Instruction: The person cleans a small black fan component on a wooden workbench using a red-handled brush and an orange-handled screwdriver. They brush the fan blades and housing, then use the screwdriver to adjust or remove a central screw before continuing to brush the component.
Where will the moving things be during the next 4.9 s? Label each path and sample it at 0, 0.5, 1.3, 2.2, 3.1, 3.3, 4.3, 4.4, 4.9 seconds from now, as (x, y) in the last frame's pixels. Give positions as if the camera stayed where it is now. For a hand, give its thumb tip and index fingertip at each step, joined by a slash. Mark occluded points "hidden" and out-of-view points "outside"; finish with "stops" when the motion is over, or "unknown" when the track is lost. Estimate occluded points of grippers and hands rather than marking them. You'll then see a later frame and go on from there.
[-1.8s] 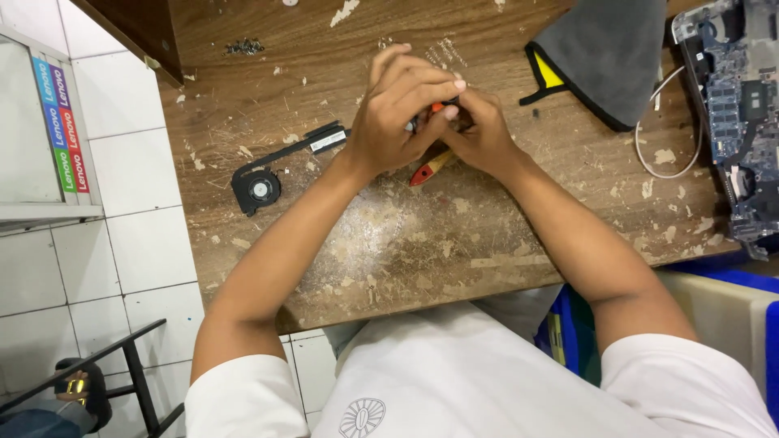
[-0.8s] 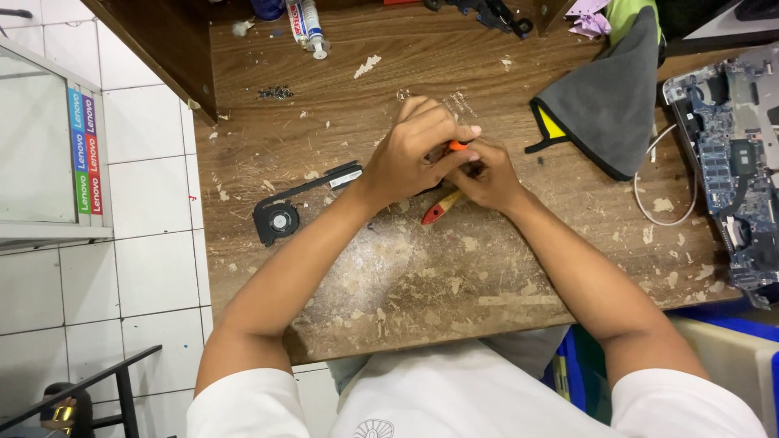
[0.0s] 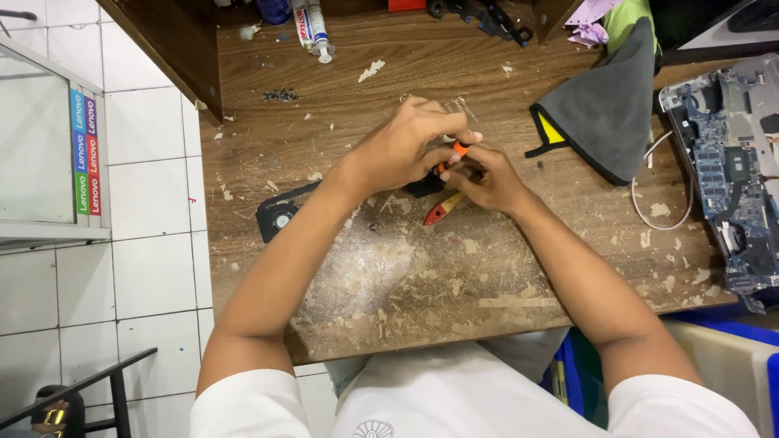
left hand: (462, 164)/(464, 149) (470, 171)/(460, 160) (476, 163)/(466, 152) (470, 138)/(488, 134) (468, 145)/(467, 162) (464, 130)/(471, 157) (473, 135)/(457, 151) (473, 133)/(469, 155) (462, 122)/(453, 124)
right hand: (440, 176)/(446, 169) (438, 178)/(444, 168) (434, 176)/(437, 172) (441, 176)/(455, 180) (438, 174)/(444, 175) (441, 176)/(453, 176) (435, 172)/(442, 159) (435, 172)/(444, 160) (448, 171)/(477, 138)

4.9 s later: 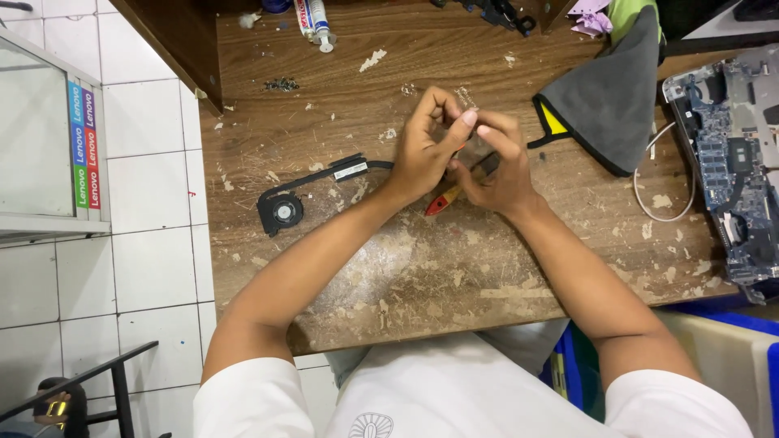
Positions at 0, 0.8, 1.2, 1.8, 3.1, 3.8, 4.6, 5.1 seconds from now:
orange-handled screwdriver: (463, 131) (453, 148) stops
left hand: (466, 111)/(457, 114) (460, 160)/(441, 151) (466, 172)/(454, 149) (460, 169)/(445, 151) (459, 170)/(453, 124) (452, 175)/(454, 123) (456, 168)/(454, 109) (454, 169)/(454, 109)
right hand: (451, 161)/(481, 127) (451, 161)/(459, 139) (453, 154)/(462, 131) (446, 156)/(460, 137) stops

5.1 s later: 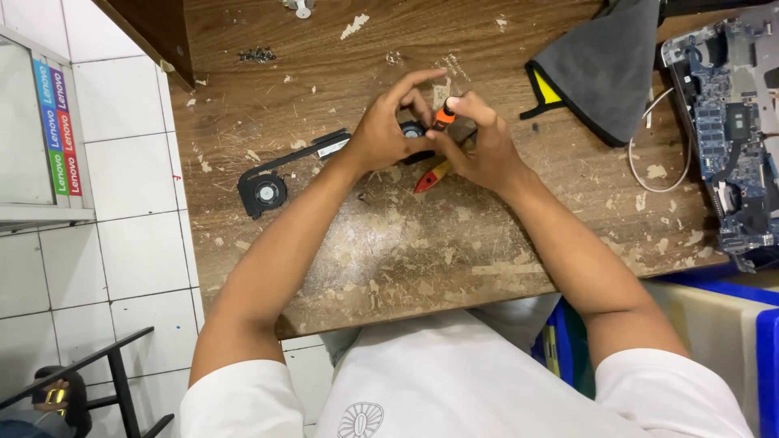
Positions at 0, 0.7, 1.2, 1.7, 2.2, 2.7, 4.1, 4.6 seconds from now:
orange-handled screwdriver: (443, 118) (441, 121) (440, 121) (434, 116) (400, 64) stops
red-handled brush: (441, 170) (441, 170) (441, 170) (441, 170) (449, 165) (468, 119) (465, 126) (465, 134)
left hand: (443, 140)/(442, 74) (444, 141)/(450, 85) (409, 116)/(434, 77) (441, 137)/(450, 101) (416, 83)/(414, 74) stops
right hand: (430, 131)/(451, 107) (433, 134)/(447, 107) (433, 135)/(448, 111) (436, 132)/(442, 100) (467, 161)/(452, 145) (454, 138)/(445, 122) (443, 135)/(443, 127) (440, 152)/(439, 145)

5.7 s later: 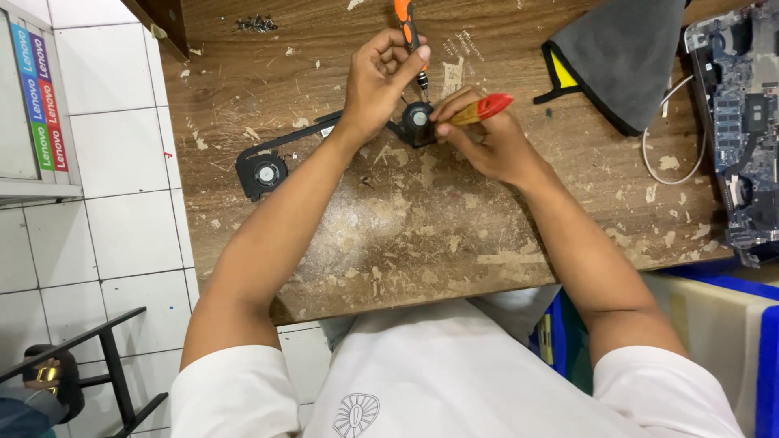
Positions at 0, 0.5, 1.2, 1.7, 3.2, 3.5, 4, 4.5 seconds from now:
left hand: (427, 52)/(426, 44) (421, 51)/(422, 46) (419, 45)/(419, 45) (410, 42)/(412, 43) stops
right hand: (439, 130)/(437, 119) (436, 115)/(438, 102) (443, 110)/(448, 98) (435, 109)/(439, 99) (443, 125)/(442, 114) (443, 131)/(441, 116) (454, 106)/(456, 101) (446, 124)/(446, 116)

